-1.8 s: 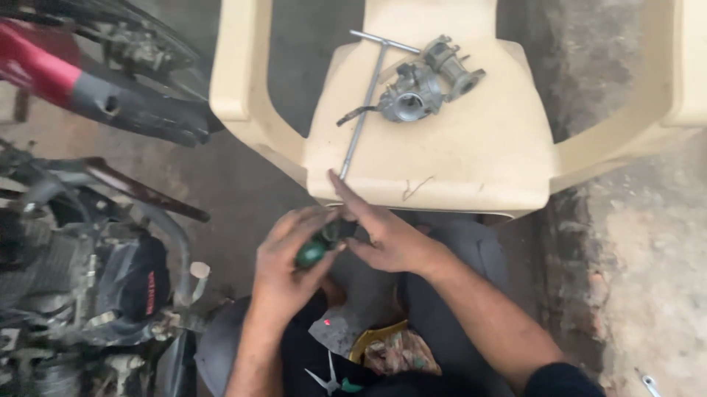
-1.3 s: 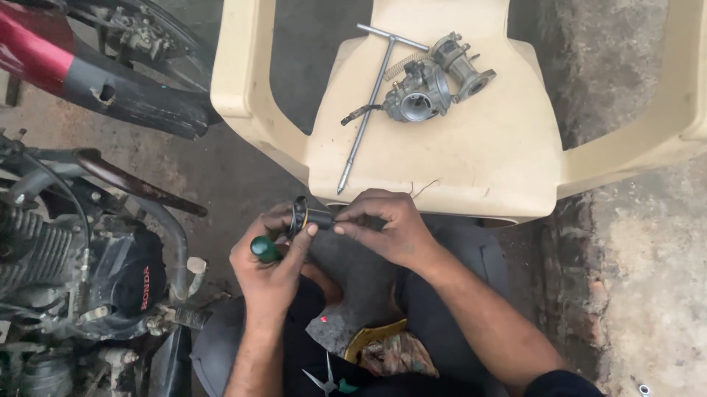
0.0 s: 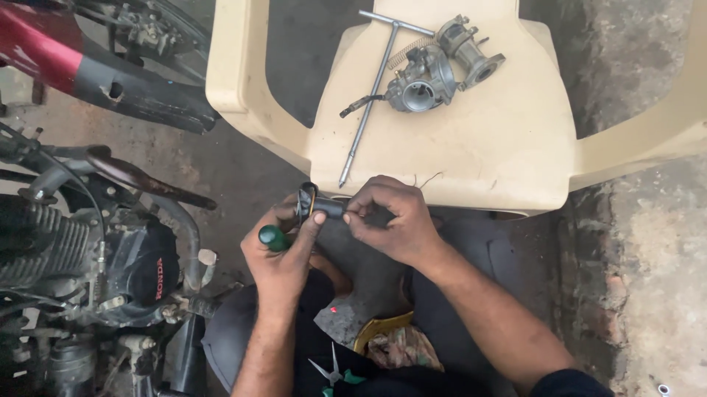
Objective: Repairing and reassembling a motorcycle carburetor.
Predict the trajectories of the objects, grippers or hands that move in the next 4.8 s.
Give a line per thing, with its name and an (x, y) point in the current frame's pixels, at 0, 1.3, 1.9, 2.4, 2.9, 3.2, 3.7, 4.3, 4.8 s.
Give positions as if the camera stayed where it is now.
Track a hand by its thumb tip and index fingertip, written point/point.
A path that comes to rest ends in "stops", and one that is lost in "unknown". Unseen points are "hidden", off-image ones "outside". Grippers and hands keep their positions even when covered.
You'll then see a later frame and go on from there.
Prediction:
green-handled screwdriver: (274, 237) (305, 224) (418, 155) (409, 103) stops
black diaphragm slide: (320, 206) (346, 204) (581, 148) (421, 154) (380, 151) (385, 154) (369, 161) (342, 192) (324, 211)
left hand: (319, 218)/(309, 214) (341, 211)/(324, 201) (487, 158)/(490, 138) (335, 185)/(333, 165) (118, 302)/(94, 265) (178, 253)/(162, 230) unknown
right hand: (351, 217)/(355, 212) (347, 223)/(340, 186) (575, 159)/(561, 135) (407, 163)/(424, 133) (378, 167)/(377, 140) (371, 162)/(377, 139) (360, 165)/(361, 143) (353, 194)/(333, 170) (340, 208)/(333, 188)

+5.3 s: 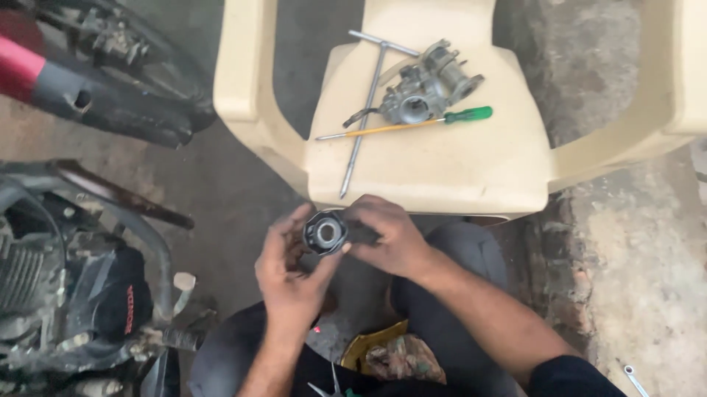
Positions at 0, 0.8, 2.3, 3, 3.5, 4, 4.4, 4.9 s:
black diaphragm slide: (326, 233) (292, 228) (260, 244) (330, 313) (283, 284) (301, 325) (297, 342) (308, 338)
metal carburetor body: (413, 100) (413, 100) (393, 210) (336, 287) (316, 286) (345, 290) (340, 290) (337, 291)
left hand: (342, 245)/(306, 213) (316, 241)/(264, 209) (283, 259)/(219, 220) (335, 320)/(275, 268) (302, 288)/(236, 281) (318, 322)/(237, 299) (310, 358)/(236, 321) (332, 344)/(239, 309)
right hand: (349, 245)/(345, 218) (424, 117)/(459, 101) (400, 215)/(426, 206) (345, 285)/(353, 268) (346, 302)/(321, 256) (334, 322)/(352, 266) (337, 324)/(351, 269) (337, 328)/(338, 271)

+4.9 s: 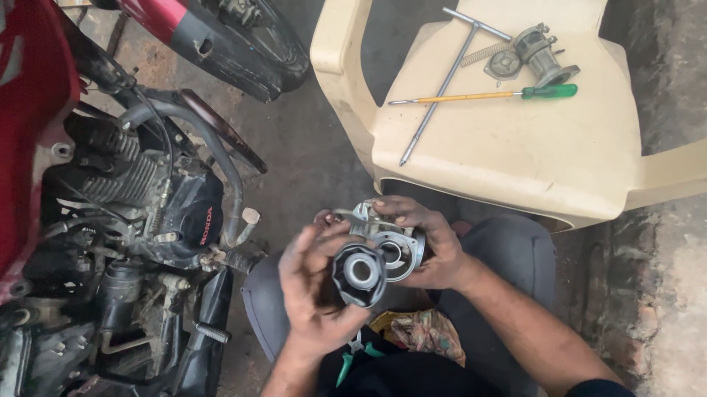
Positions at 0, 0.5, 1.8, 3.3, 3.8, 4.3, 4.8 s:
black diaphragm slide: (359, 272) (379, 267) (376, 241) (392, 252) (393, 254) (353, 248) (350, 246)
metal carburetor body: (389, 245) (387, 243) (382, 236) (389, 241) (388, 243) (353, 234) (349, 241)
left hand: (377, 287)/(307, 228) (380, 280)/(346, 231) (375, 275)/(376, 260) (367, 293)/(376, 272) (357, 265)/(345, 253) (367, 295)/(351, 269) (353, 275)/(349, 263)
right hand: (381, 280)/(397, 223) (383, 284)/(396, 224) (376, 276)/(380, 208) (385, 274)/(402, 216) (384, 281)/(401, 221) (353, 273)/(372, 215) (349, 273)/(366, 228)

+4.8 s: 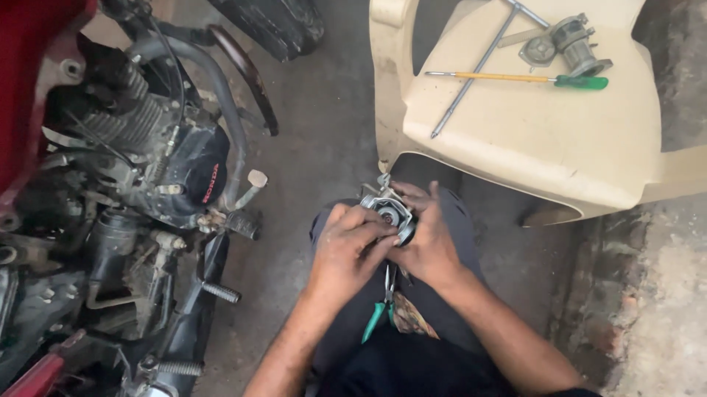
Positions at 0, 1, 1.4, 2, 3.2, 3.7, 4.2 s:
black diaphragm slide: (388, 216) (386, 222) (384, 215) (388, 217) (391, 228) (405, 238) (398, 237)
metal carburetor body: (388, 211) (382, 214) (383, 208) (385, 212) (389, 221) (403, 229) (396, 226)
left hand: (394, 244)/(392, 231) (401, 249)/(396, 236) (393, 254)/(393, 237) (388, 260)/(396, 238) (392, 260)/(370, 229) (408, 272)/(381, 224) (410, 268)/(384, 220)
right hand: (376, 246)/(406, 200) (410, 229)/(411, 217) (421, 241)/(412, 228) (413, 239)/(414, 226) (403, 258)/(417, 243) (403, 268)/(417, 246) (409, 238)/(418, 230)

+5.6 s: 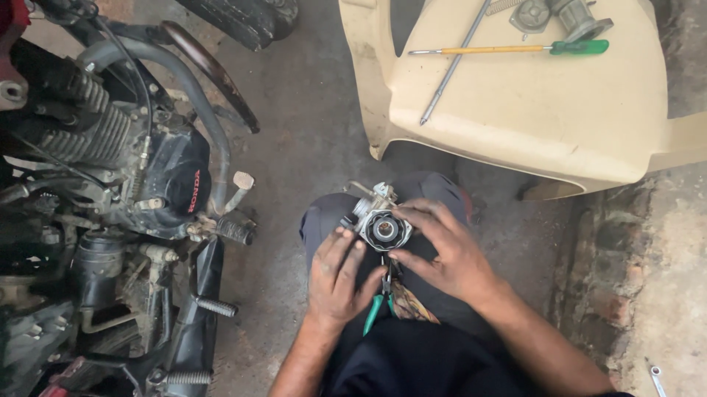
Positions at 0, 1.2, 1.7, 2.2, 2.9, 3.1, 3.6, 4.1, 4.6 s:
round carburetor top cap: (531, 14) (512, 22) (532, 8) (501, 173) (316, 293) (319, 286) (308, 288) (306, 273) (307, 266)
long coil spring: (504, 6) (504, 6) (504, 6) (504, 6) (504, 6) (504, 6) (468, 109) (429, 219) (404, 208)
left hand: (385, 266)/(363, 242) (353, 267)/(330, 256) (354, 262)/(334, 251) (377, 265)/(339, 238) (329, 278)/(315, 266) (309, 269)/(313, 259) (284, 267)/(301, 268) (269, 275)/(296, 248) (273, 279)/(296, 232)
right hand: (392, 258)/(396, 209) (524, 25)/(525, 14) (525, 25)/outside (543, 163)/(473, 151) (499, 30)/(491, 20) (527, 1)/outside outside (426, 239)/(419, 217) (419, 233)/(398, 217)

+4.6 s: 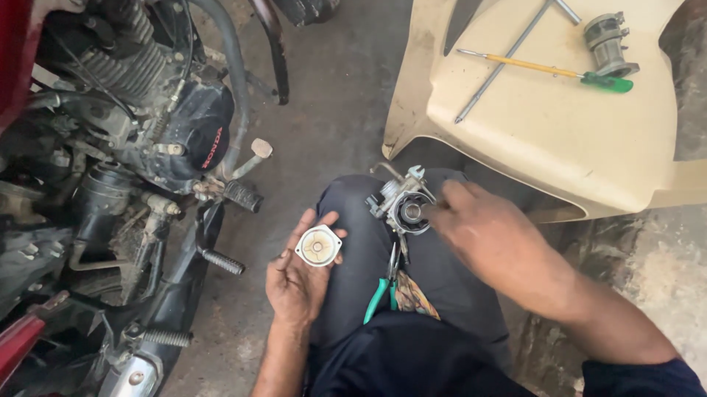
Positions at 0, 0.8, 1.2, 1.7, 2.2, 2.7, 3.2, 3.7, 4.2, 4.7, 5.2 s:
round carburetor top cap: (318, 247) (370, 244) (415, 223) (405, 219) (410, 220) (412, 224) (404, 234) (407, 232) (407, 229) stops
long coil spring: (425, 210) (402, 226) hidden hidden hidden hidden hidden hidden hidden hidden hidden
left hand: (286, 251)/(314, 211) (368, 273)/(363, 215) (429, 251)/(404, 198) (422, 246)/(401, 201) (425, 240)/(407, 202) (423, 242)/(405, 207) (419, 248)/(397, 221) (423, 247)/(399, 218) (423, 245)/(401, 216) (425, 239)/(402, 208) (426, 239)/(402, 209)
right hand: (443, 233)/(426, 214) (405, 233)/(403, 210) (406, 235)/(410, 216) (413, 241)/(422, 194) (421, 243)/(427, 205) (430, 235)/(429, 213) (578, 96)/(578, 84) (557, 91)/(553, 85) (554, 87)/(558, 86) (489, 213)/(481, 220) (440, 241)/(436, 224)

